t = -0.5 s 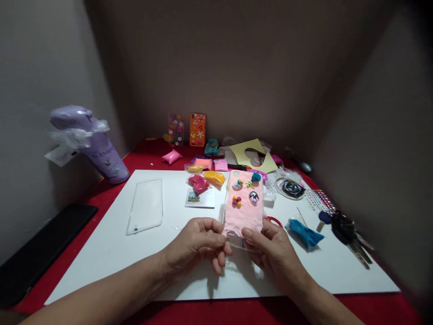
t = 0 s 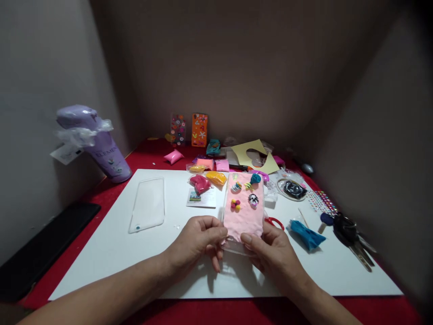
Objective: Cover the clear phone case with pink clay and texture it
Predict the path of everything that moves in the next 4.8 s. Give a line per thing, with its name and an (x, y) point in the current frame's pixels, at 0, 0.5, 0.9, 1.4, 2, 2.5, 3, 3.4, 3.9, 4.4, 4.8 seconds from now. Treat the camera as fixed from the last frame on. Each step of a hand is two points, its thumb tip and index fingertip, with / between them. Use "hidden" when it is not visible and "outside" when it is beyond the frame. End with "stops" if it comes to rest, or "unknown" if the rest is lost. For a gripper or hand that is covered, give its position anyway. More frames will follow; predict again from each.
phone case covered in pink clay with charms: (244, 212) (242, 213) (245, 211) (247, 209) (246, 209) (246, 208) (238, 214) (238, 214) (238, 218) (236, 215) (235, 215)
left hand: (231, 230)/(225, 238) (233, 236)/(226, 243) (228, 230)/(226, 240) (230, 231)/(227, 238) (228, 227)/(229, 240) (231, 232)/(230, 244) (233, 231)/(235, 240) (237, 237)/(239, 245) (233, 230)/(235, 248) (231, 227)/(233, 249) (230, 227)/(233, 247)
right hand: (242, 234)/(248, 243) (242, 234)/(243, 239) (244, 231)/(246, 237) (246, 227)/(255, 238) (246, 229)/(252, 238) (245, 227)/(251, 237) (242, 234)/(240, 244) (239, 230)/(234, 232) (236, 236)/(232, 230) (234, 243)/(231, 236) (230, 245)/(230, 230)

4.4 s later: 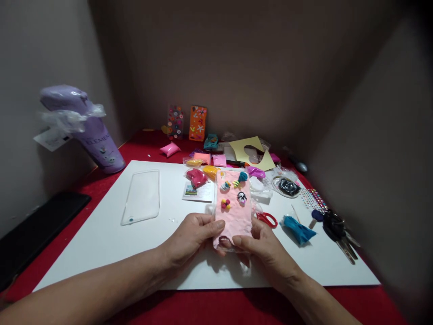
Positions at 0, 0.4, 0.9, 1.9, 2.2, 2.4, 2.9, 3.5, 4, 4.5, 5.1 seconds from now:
phone case covered in pink clay with charms: (233, 209) (232, 209) (229, 205) (229, 204) (226, 203) (227, 203) (227, 203) (227, 204) (227, 201) (229, 204) (223, 198)
left hand: (229, 220)/(229, 242) (227, 220)/(229, 240) (230, 217)/(232, 232) (226, 215)/(237, 232) (222, 213)/(234, 229) (222, 212)/(235, 224) (222, 210)/(232, 226) (225, 213)/(223, 232) (223, 210)/(220, 229) (225, 215)/(222, 231) (217, 207)/(221, 223)
right hand: (230, 236)/(227, 230) (226, 238)/(226, 224) (235, 224)/(231, 215) (236, 224)/(234, 210) (232, 226)/(232, 218) (230, 227)/(229, 217) (231, 229)/(228, 216) (224, 231)/(227, 217) (226, 231)/(228, 217) (235, 227)/(236, 227) (242, 224)/(234, 229)

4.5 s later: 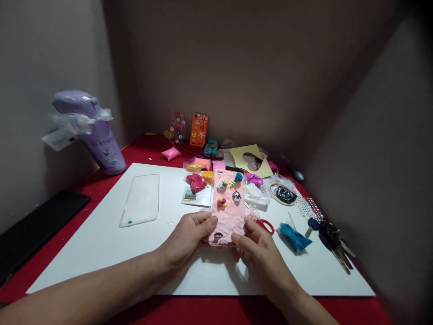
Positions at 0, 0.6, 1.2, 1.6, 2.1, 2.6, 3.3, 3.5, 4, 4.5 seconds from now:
left hand: (223, 219)/(220, 235) (216, 211)/(219, 226) stops
right hand: (233, 232)/(234, 232) (240, 229)/(232, 234) (237, 227)/(233, 224) (243, 226)/(235, 221) (240, 226)/(237, 227) (246, 217)/(246, 237) (247, 215)/(245, 233) (255, 225)/(247, 209) (237, 242)/(228, 222) (233, 253)/(224, 231)

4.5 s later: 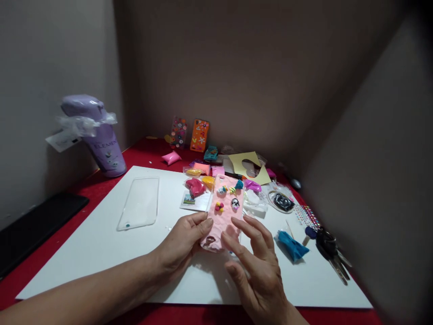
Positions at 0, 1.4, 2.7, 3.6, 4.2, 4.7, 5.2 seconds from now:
left hand: (219, 220)/(221, 230) (217, 218)/(222, 225) (220, 221)/(220, 231) (217, 221)/(220, 234) (215, 217)/(214, 229) (225, 230)/(226, 230) (228, 241)/(226, 231)
right hand: (231, 260)/(223, 236) (229, 263)/(221, 243) (232, 264)/(221, 249) (212, 274)/(205, 251) (248, 241)/(247, 226) (236, 235)/(237, 240) (228, 242)/(230, 252)

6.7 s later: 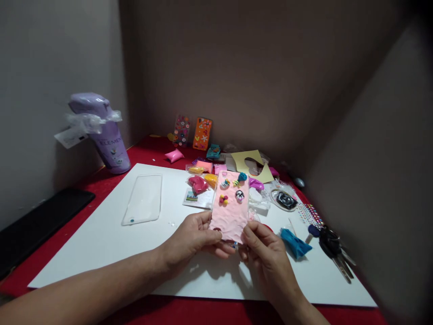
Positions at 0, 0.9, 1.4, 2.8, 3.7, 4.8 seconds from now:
left hand: (230, 234)/(236, 224) (226, 227)/(232, 227) (225, 229)/(233, 226) (224, 232)/(232, 227) (225, 233)/(231, 230) (226, 237)/(231, 234)

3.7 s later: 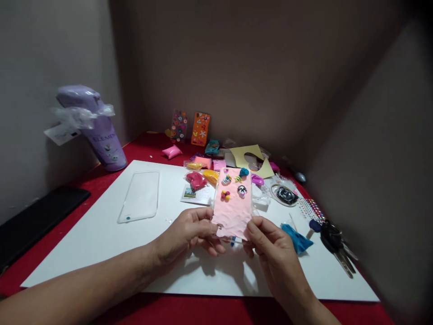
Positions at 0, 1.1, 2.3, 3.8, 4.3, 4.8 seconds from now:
left hand: (222, 230)/(228, 226) (223, 234)/(229, 230) (224, 233)/(228, 232) (225, 232)/(226, 230) (225, 228)/(220, 231) (221, 229)/(220, 233)

